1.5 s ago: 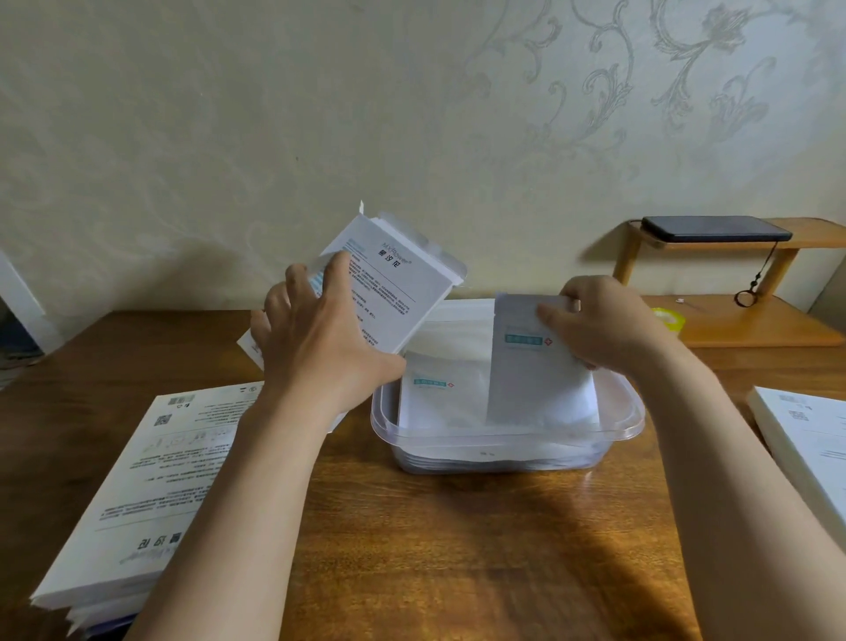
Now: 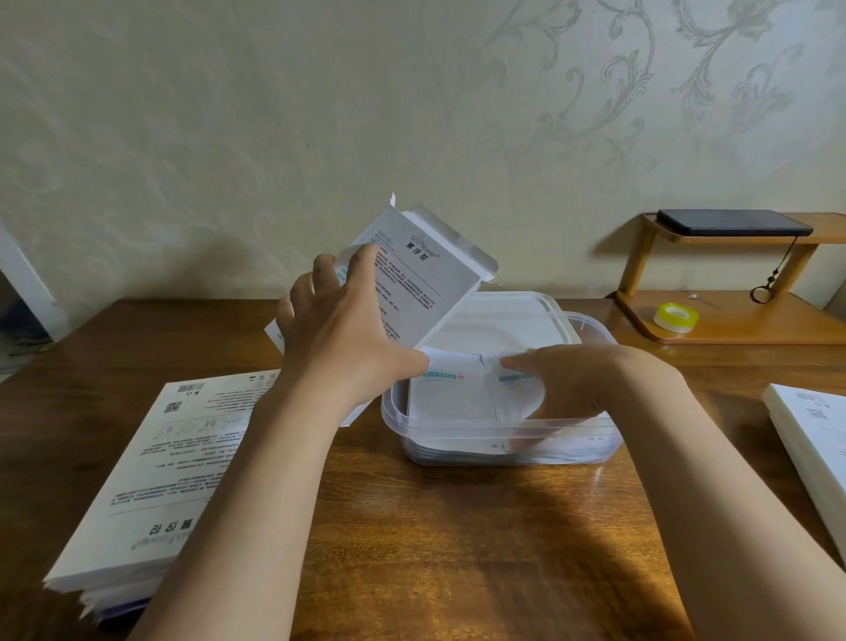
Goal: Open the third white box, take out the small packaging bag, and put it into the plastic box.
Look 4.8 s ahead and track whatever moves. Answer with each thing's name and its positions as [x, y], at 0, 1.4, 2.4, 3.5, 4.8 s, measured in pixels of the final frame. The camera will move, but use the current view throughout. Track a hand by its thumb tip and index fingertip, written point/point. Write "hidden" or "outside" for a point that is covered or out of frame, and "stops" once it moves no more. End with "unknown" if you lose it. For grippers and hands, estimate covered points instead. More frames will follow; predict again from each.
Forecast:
white printed cardboard box: [386, 301] [391, 306] [414, 307] [394, 298] [338, 278]
white sachet with teal label: hidden hidden hidden [523, 268] [458, 363]
left hand: [423, 354]/[373, 246] [429, 361]/[382, 251] [436, 384]/[427, 244] [424, 374]/[404, 241] [383, 336]/[322, 228]
right hand: [505, 438]/[492, 356] [516, 433]/[485, 338] [503, 287]/[480, 287] [539, 226]/[566, 221] [474, 346]/[459, 310]

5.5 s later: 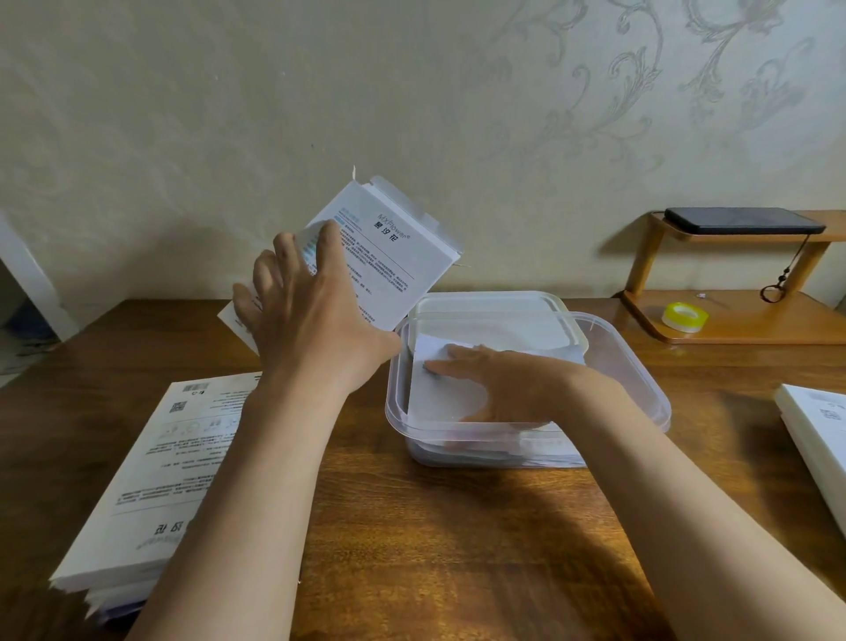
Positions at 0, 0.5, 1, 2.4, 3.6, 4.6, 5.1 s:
white printed cardboard box: [349, 278] [364, 279] [389, 292] [438, 303] [380, 294] [410, 295] [413, 296]
white sachet with teal label: [449, 383] [449, 388] [465, 399] stops
white sachet with teal label: hidden hidden hidden hidden [568, 235] [550, 393] [540, 398]
left hand: [395, 332]/[333, 221] [408, 337]/[349, 228] [427, 358]/[382, 234] [453, 385]/[451, 246] [416, 367]/[385, 243] [434, 369]/[409, 244] [439, 371]/[414, 243]
right hand: [445, 424]/[425, 357] [441, 439]/[418, 366] [572, 256]/[538, 244] [533, 298]/[509, 288] [609, 202]/[613, 189] [563, 349]/[548, 323] [514, 423]/[497, 358]

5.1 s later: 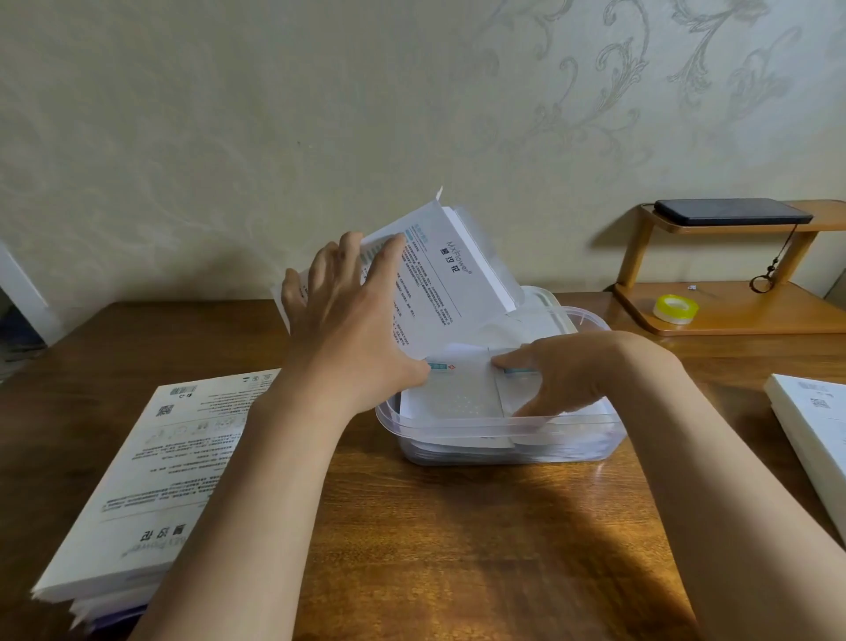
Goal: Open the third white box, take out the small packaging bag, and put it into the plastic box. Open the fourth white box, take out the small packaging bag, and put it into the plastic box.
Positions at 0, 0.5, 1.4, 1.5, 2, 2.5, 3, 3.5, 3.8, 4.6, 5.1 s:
white printed cardboard box: [400, 293] [403, 295] [438, 305] [443, 304] [595, 294] outside outside outside outside stops
white printed cardboard box: [156, 476] [156, 476] [156, 476] [156, 476] [156, 476] [156, 476] [156, 476] [156, 476] [156, 476] [144, 508] [157, 497]
white sachet with teal label: [531, 394] [532, 393] [552, 398] stops
left hand: [429, 368]/[402, 239] [431, 371]/[404, 241] [458, 387]/[456, 251] [463, 384]/[463, 243] [590, 363]/[632, 306] outside outside outside/[833, 427] [812, 416]/[804, 393] [102, 459]/[106, 410] [131, 470]/[119, 434]
right hand: [506, 419]/[489, 355] [503, 439]/[490, 359] [509, 283]/[482, 280] [511, 285]/[486, 277] [750, 277]/[730, 271] outside outside outside outside [224, 471]/[259, 420] [245, 487]/[272, 428]

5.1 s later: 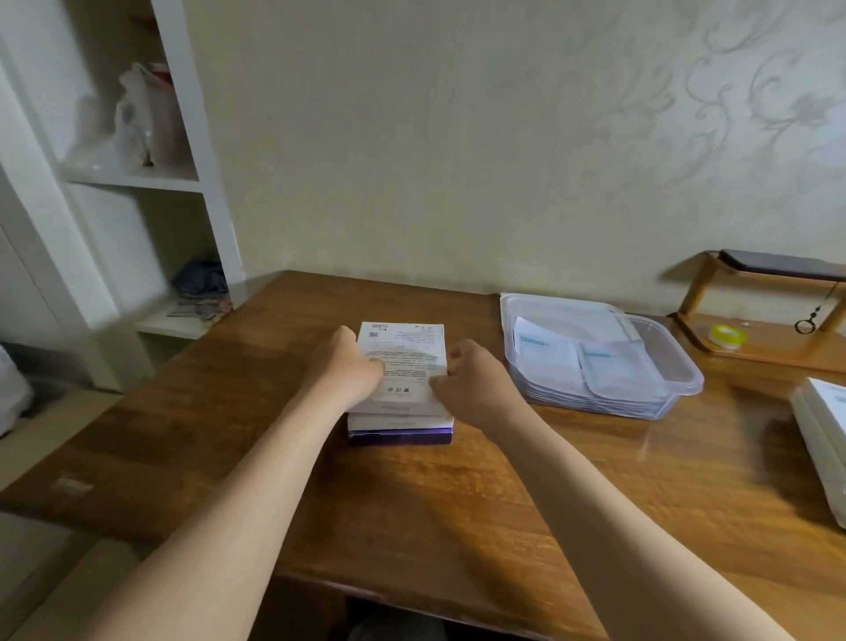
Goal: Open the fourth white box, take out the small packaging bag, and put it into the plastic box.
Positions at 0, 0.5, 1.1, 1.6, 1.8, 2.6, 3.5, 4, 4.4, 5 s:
white printed cardboard box: [400, 369] [459, 312] [566, 284] [570, 269] [567, 272] [553, 259] [555, 252] [547, 256] [536, 264] [540, 270]
left hand: [373, 358]/[361, 340] [440, 327]/[421, 322] [581, 297]/[566, 276] [584, 288]/[562, 267] [584, 293]/[564, 272] [574, 283]/[557, 259] [572, 282]/[560, 253] [562, 274]/[544, 246] [552, 277]/[541, 252] [553, 278]/[550, 258]
right hand: [436, 379]/[445, 353] [519, 308]/[508, 277] [629, 287]/[633, 271] [592, 294]/[609, 273] [594, 297]/[608, 276] [597, 289]/[601, 317] [589, 274]/[605, 303] [605, 290]/[601, 295] [605, 292]/[610, 296] [615, 294]/[607, 291]

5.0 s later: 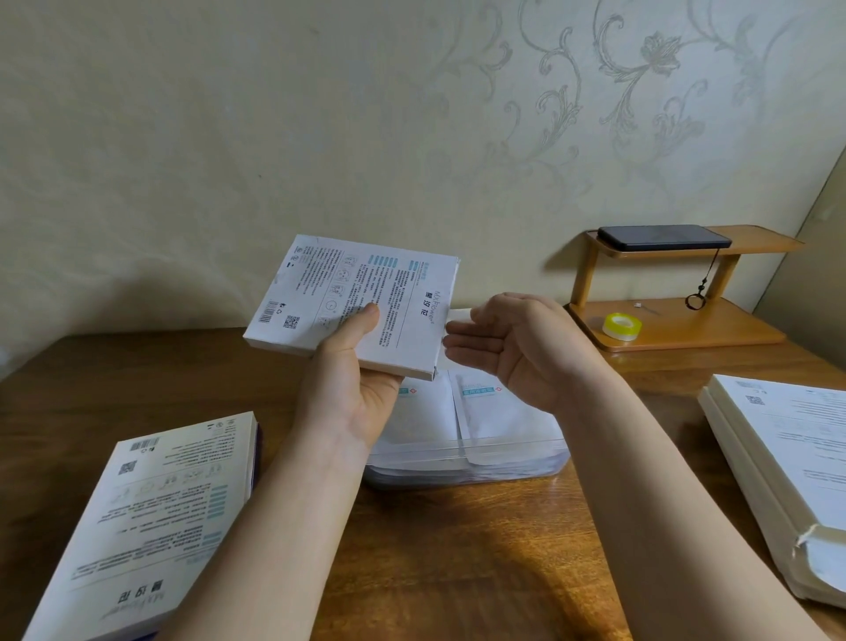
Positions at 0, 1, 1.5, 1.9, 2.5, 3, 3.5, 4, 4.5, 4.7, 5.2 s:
white printed cardboard box: [356, 304] [377, 306] [385, 308] [391, 311] [405, 315] [340, 302] [347, 300] [391, 296] [385, 291] [382, 293] [368, 303]
white sachet with teal label: hidden hidden hidden hidden hidden hidden hidden hidden hidden [486, 275] [476, 289]
left hand: [384, 309]/[372, 281] [400, 310]/[388, 275] [373, 295]/[395, 292] [392, 300]/[407, 300] [401, 307]/[410, 303] [370, 297]/[372, 286] [381, 299]/[384, 282] [428, 314]/[410, 278] [425, 311]/[412, 274] [417, 306]/[415, 276] [400, 302]/[400, 286]
right hand: [472, 318]/[461, 316] [473, 312]/[463, 306] [462, 299]/[476, 266] [476, 292]/[490, 264] [511, 301]/[484, 279] [431, 336]/[436, 340] [454, 320]/[432, 322] [475, 311]/[506, 314] [459, 313]/[463, 316] [455, 299]/[465, 309] [465, 247]/[485, 273]

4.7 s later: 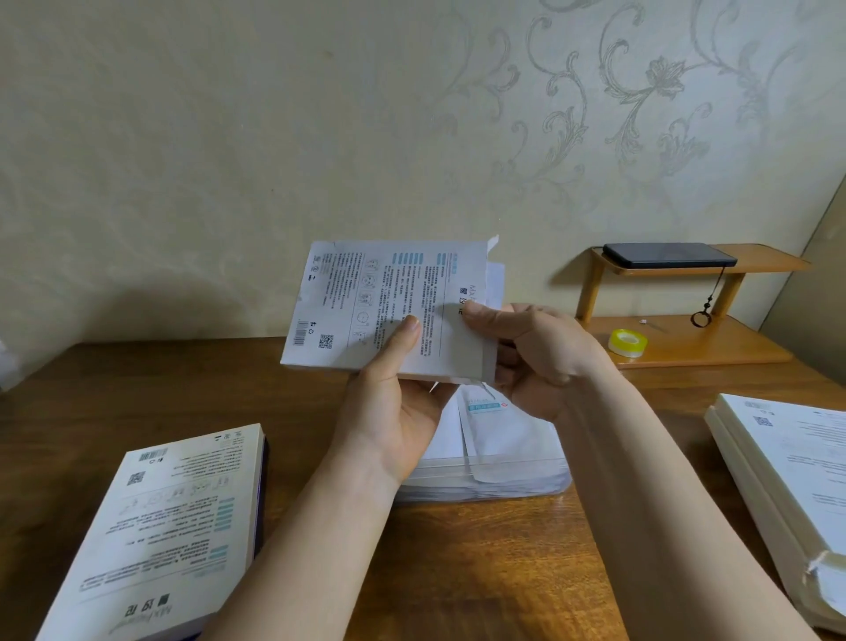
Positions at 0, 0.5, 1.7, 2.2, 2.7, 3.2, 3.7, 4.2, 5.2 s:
white printed cardboard box: [391, 309] [377, 319] [310, 327] [309, 323] [309, 323] [311, 322] [313, 321] [314, 320] [356, 302]
white sachet with teal label: [494, 293] [482, 306] [510, 325] [428, 405] [421, 424] [412, 427] [408, 427] [410, 427] [415, 433]
left hand: [426, 323]/[424, 293] [409, 319]/[408, 303] [335, 318]/[329, 309] [334, 321]/[325, 310] [336, 322]/[329, 309] [338, 322]/[328, 309] [338, 322]/[325, 308] [344, 322]/[329, 307] [383, 315]/[387, 286]
right hand: [463, 316]/[472, 326] [473, 265]/[493, 291] [527, 286]/[533, 288] [452, 362]/[454, 353] [438, 421]/[458, 377] [397, 456]/[392, 380] [393, 461]/[383, 392] [392, 462]/[382, 395] [427, 317]/[420, 322]

